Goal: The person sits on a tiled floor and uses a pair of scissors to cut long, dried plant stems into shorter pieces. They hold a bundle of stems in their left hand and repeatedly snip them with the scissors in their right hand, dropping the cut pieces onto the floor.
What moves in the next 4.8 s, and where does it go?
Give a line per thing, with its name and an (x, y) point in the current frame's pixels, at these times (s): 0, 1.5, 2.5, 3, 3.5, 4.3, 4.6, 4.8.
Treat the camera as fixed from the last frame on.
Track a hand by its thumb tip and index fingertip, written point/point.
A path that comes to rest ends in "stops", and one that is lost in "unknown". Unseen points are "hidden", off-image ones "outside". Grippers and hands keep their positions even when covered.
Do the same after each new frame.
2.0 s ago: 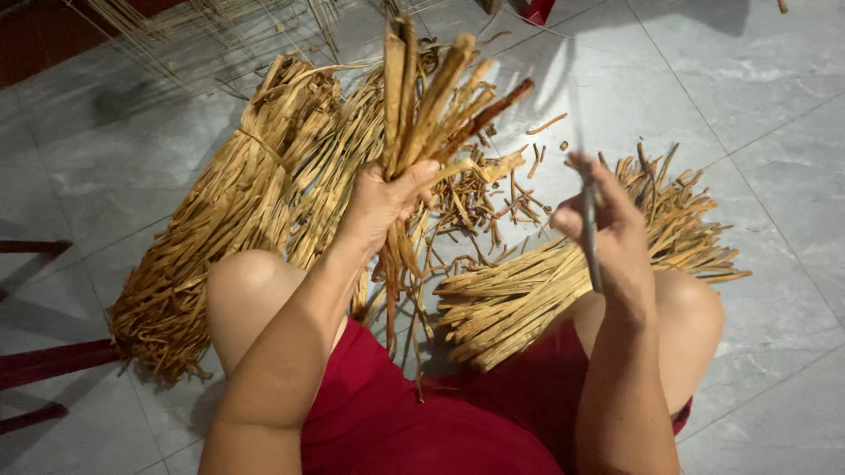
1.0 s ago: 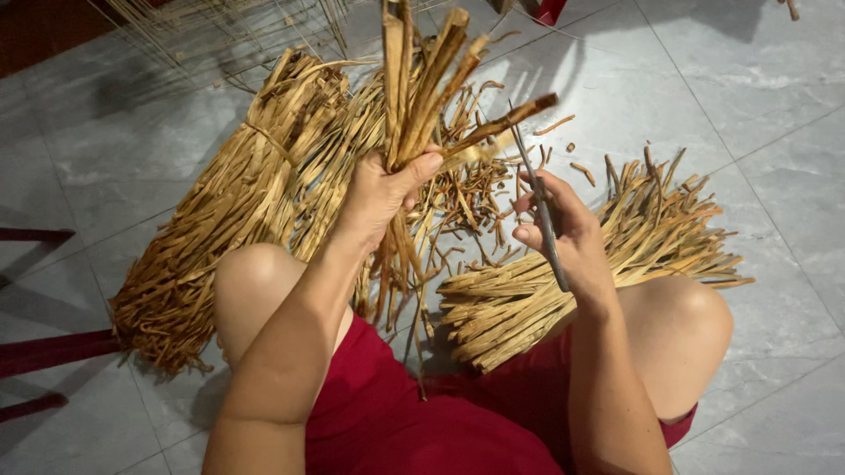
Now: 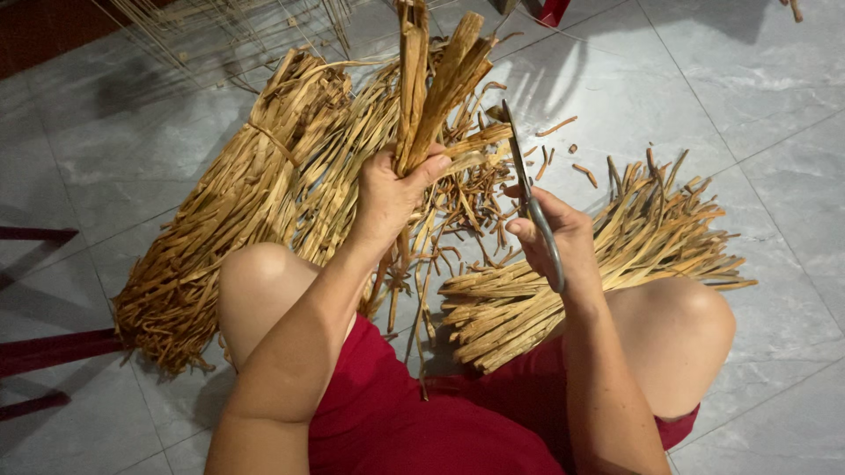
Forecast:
large metal scissors: (527, 195) (637, 160) (539, 200) (554, 196) (555, 204) stops
bunch of dried plant stems: (409, 161) (455, 202) (414, 174) (412, 173) (431, 189) (426, 184) (437, 195) (439, 199)
left hand: (444, 162)/(440, 155) (478, 200)/(481, 212) (441, 165)/(448, 168) (441, 164)/(446, 168) (441, 170)/(454, 190) (433, 172)/(448, 153) (445, 189)/(461, 181) (451, 196)/(451, 204)
right hand: (510, 224)/(510, 195) (565, 178)/(614, 152) (511, 233)/(525, 192) (527, 221)/(538, 196) (527, 237)/(538, 193) (537, 239)/(545, 196) stops

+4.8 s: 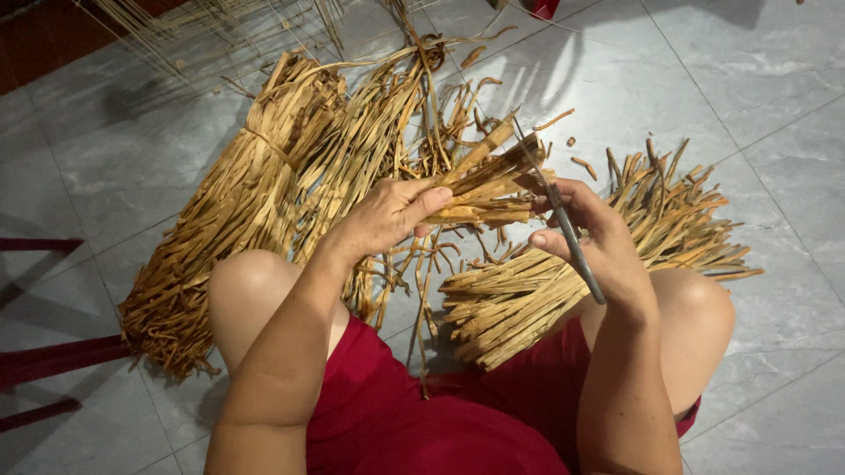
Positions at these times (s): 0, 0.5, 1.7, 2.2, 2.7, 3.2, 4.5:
large metal scissors: (553, 198) (547, 202) (562, 155) (567, 151) (539, 191) (559, 156) (637, 171)
bunch of dried plant stems: (436, 195) (433, 196) (454, 200) (458, 206) (451, 207) (488, 222) (421, 148)
left hand: (447, 192)/(449, 200) (446, 192)/(446, 199) (478, 220)/(474, 216) (483, 214)/(479, 221) (474, 217)/(474, 209) (487, 218)/(495, 202) (275, 25)/(295, 12)
right hand: (532, 238)/(539, 190) (526, 230)/(535, 207) (510, 205)/(520, 179) (534, 183)/(551, 151) (531, 225)/(541, 172) (498, 199)/(528, 170) (592, 199)/(613, 167)

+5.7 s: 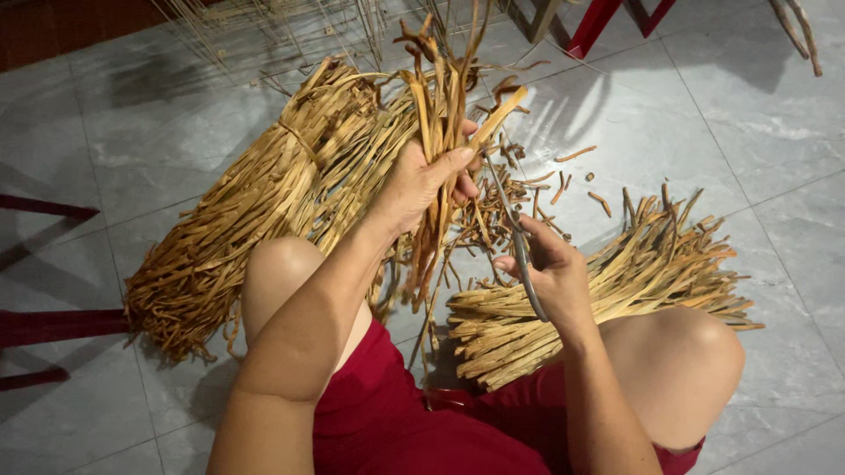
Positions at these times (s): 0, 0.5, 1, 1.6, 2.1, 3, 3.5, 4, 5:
large metal scissors: (516, 231) (553, 221) (567, 232) (552, 223) (559, 222) (544, 235) (584, 214) (539, 243) (534, 233)
bunch of dried plant stems: (440, 165) (454, 180) (453, 185) (416, 177) (414, 191) (403, 190) (407, 196) (401, 173) (391, 177)
left hand: (467, 151)/(474, 133) (485, 181)/(492, 180) (488, 190)/(489, 190) (447, 184)/(440, 200) (441, 211)/(435, 223) (434, 211)/(445, 207) (434, 214)/(431, 223) (437, 179)/(432, 188) (402, 162)/(414, 180)
right hand: (498, 260)/(516, 220) (527, 255)/(548, 205) (540, 246)/(552, 217) (534, 262)/(537, 223) (540, 256)/(540, 221) (552, 273)/(522, 243) (569, 234)/(554, 223) (519, 271)/(523, 243) (522, 258)/(509, 242)

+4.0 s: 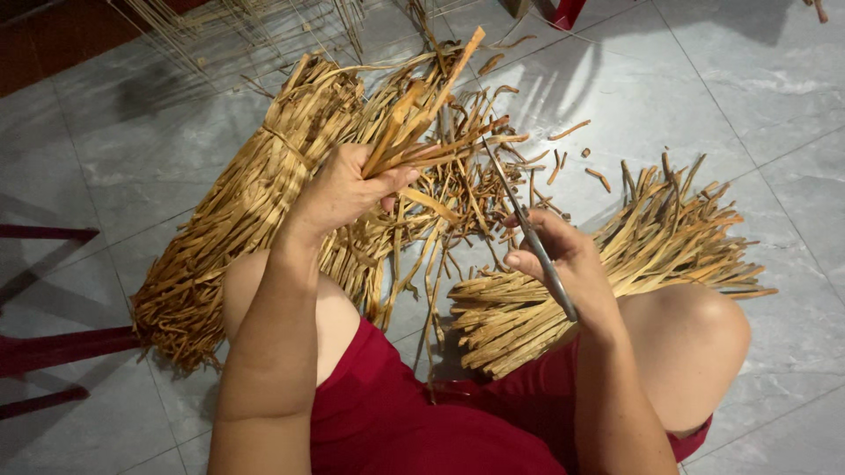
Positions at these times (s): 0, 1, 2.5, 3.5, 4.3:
large metal scissors: (526, 227) (519, 217) (535, 189) (511, 204) (541, 201)
bunch of dried plant stems: (376, 169) (362, 175) (397, 201) (346, 170) (340, 161)
left hand: (414, 172)/(410, 180) (371, 158)/(387, 175) (393, 182)/(429, 208) (372, 152)/(390, 141) (374, 145)/(387, 133)
right hand: (506, 259)/(510, 229) (508, 245)/(496, 228) (515, 205)/(514, 185) (490, 223)/(486, 205) (520, 214)/(520, 194)

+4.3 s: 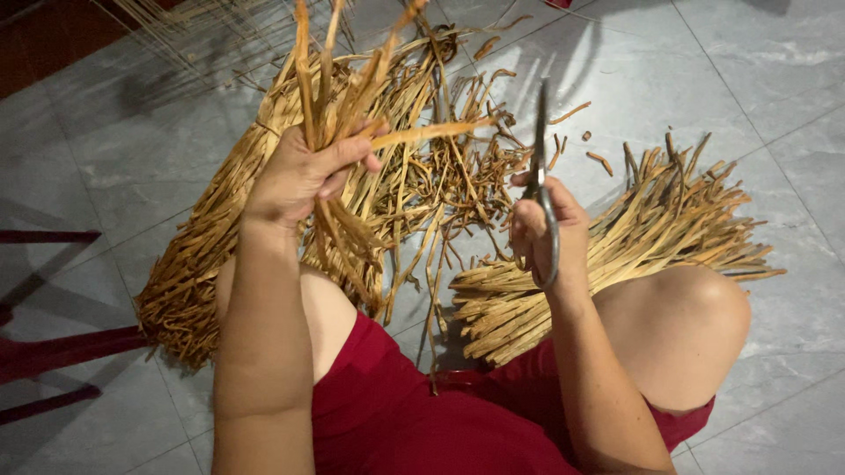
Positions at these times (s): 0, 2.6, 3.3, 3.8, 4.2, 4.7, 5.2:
large metal scissors: (537, 189) hidden (748, 221) (767, 203) (775, 182) (700, 159) (536, 153)
bunch of dried plant stems: hidden (370, 168) (375, 162) (351, 150) (319, 127) (372, 162) (481, 188)
left hand: (363, 138)/(377, 126) (365, 239)/(326, 215) (362, 225)/(347, 214) (342, 186)/(336, 175) (327, 150)/(325, 144) (354, 119)/(372, 134) (465, 151)/(512, 172)

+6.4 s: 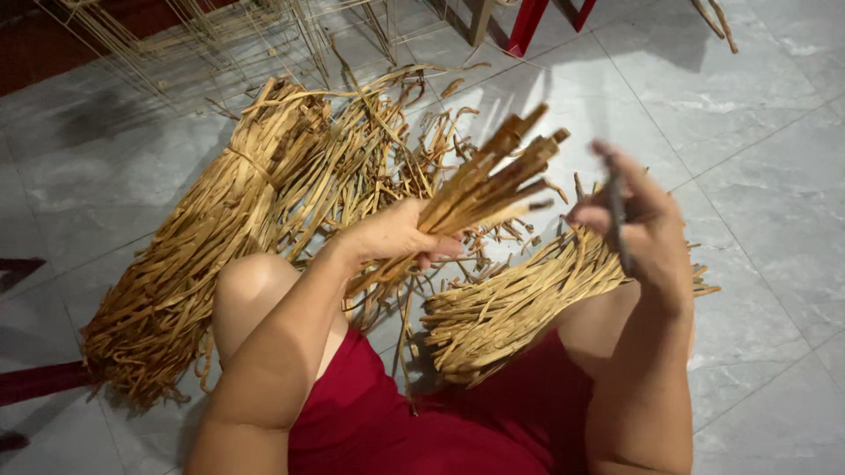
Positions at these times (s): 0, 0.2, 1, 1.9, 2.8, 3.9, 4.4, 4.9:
large metal scissors: (615, 205) (609, 186) (567, 176) (524, 209) (566, 171) (543, 213) (547, 218) (536, 219)
bunch of dried plant stems: (442, 214) (444, 216) (445, 215) (397, 182) (447, 216) (417, 197) (413, 198) (409, 199)
left hand: (462, 248)/(456, 240) (463, 249)/(458, 242) (467, 241)/(471, 242) (422, 190)/(417, 194) (475, 230)/(469, 243) (441, 200)/(433, 222) (439, 207)/(425, 223) (438, 207)/(417, 221)
right hand: (580, 211)/(600, 147) (573, 223)/(585, 160) (534, 202)/(559, 172) (519, 236)/(514, 200) (512, 201)/(539, 172) (524, 248)/(536, 204) (533, 255)/(535, 212) (519, 254)/(526, 212)

